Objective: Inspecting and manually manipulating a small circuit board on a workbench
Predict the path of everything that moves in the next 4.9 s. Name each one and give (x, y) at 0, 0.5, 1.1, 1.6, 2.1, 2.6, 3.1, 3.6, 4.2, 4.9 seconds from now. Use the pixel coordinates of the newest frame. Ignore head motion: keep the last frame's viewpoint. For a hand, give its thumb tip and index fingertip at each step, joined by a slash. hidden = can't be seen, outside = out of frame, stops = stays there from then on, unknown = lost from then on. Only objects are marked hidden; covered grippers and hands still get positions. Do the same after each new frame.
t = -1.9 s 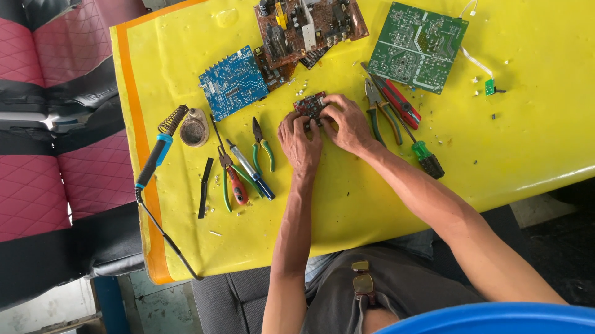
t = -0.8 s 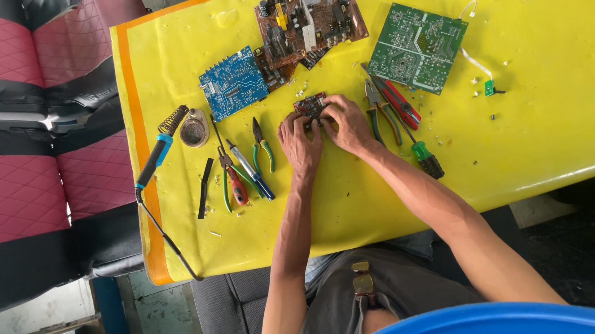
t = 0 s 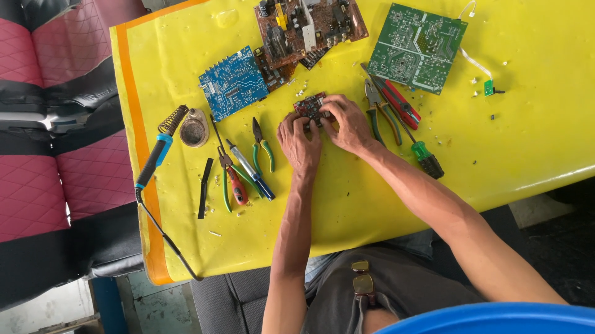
left hand: (311, 123)/(309, 122) (311, 123)/(308, 121) (311, 123)/(307, 122) (312, 122)/(308, 121) (311, 123)/(307, 121) (313, 122)/(309, 119) (313, 123)/(303, 108) stops
right hand: (322, 118)/(323, 113) (323, 120)/(324, 116) (322, 120)/(325, 117) (322, 120)/(324, 117) (321, 119)/(323, 116) (317, 112)/(315, 102) (317, 113)/(310, 100) (313, 100)/(314, 100) (309, 99)/(312, 101) (315, 103)/(312, 102)

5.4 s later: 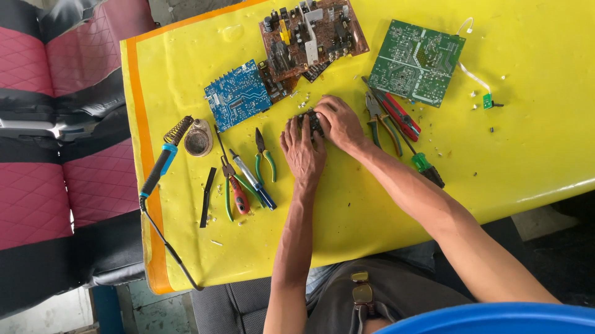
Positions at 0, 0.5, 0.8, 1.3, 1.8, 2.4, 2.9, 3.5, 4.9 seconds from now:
right hand: (318, 113)/(318, 113) (320, 114)/(318, 109) (321, 113)/(317, 112) (316, 120)/(312, 118) (315, 122)/(312, 118) (317, 125)/(310, 116) (315, 121)/(315, 117) (318, 121)/(315, 113) (324, 122)/(329, 115)

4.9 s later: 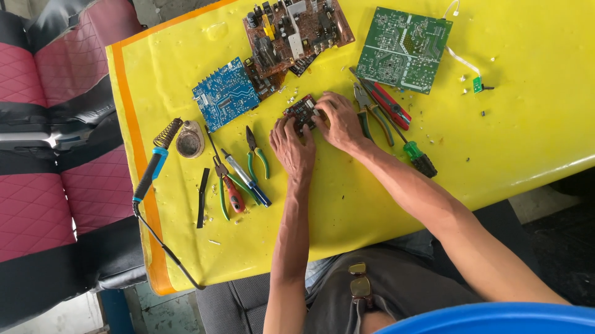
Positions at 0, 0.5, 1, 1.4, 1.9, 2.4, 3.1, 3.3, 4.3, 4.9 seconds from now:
right hand: (313, 117)/(317, 109) (314, 116)/(314, 107) (310, 118)/(302, 104) (309, 120)/(303, 108) (306, 114)/(303, 104) (304, 116)/(298, 104) (308, 116)/(309, 111) stops

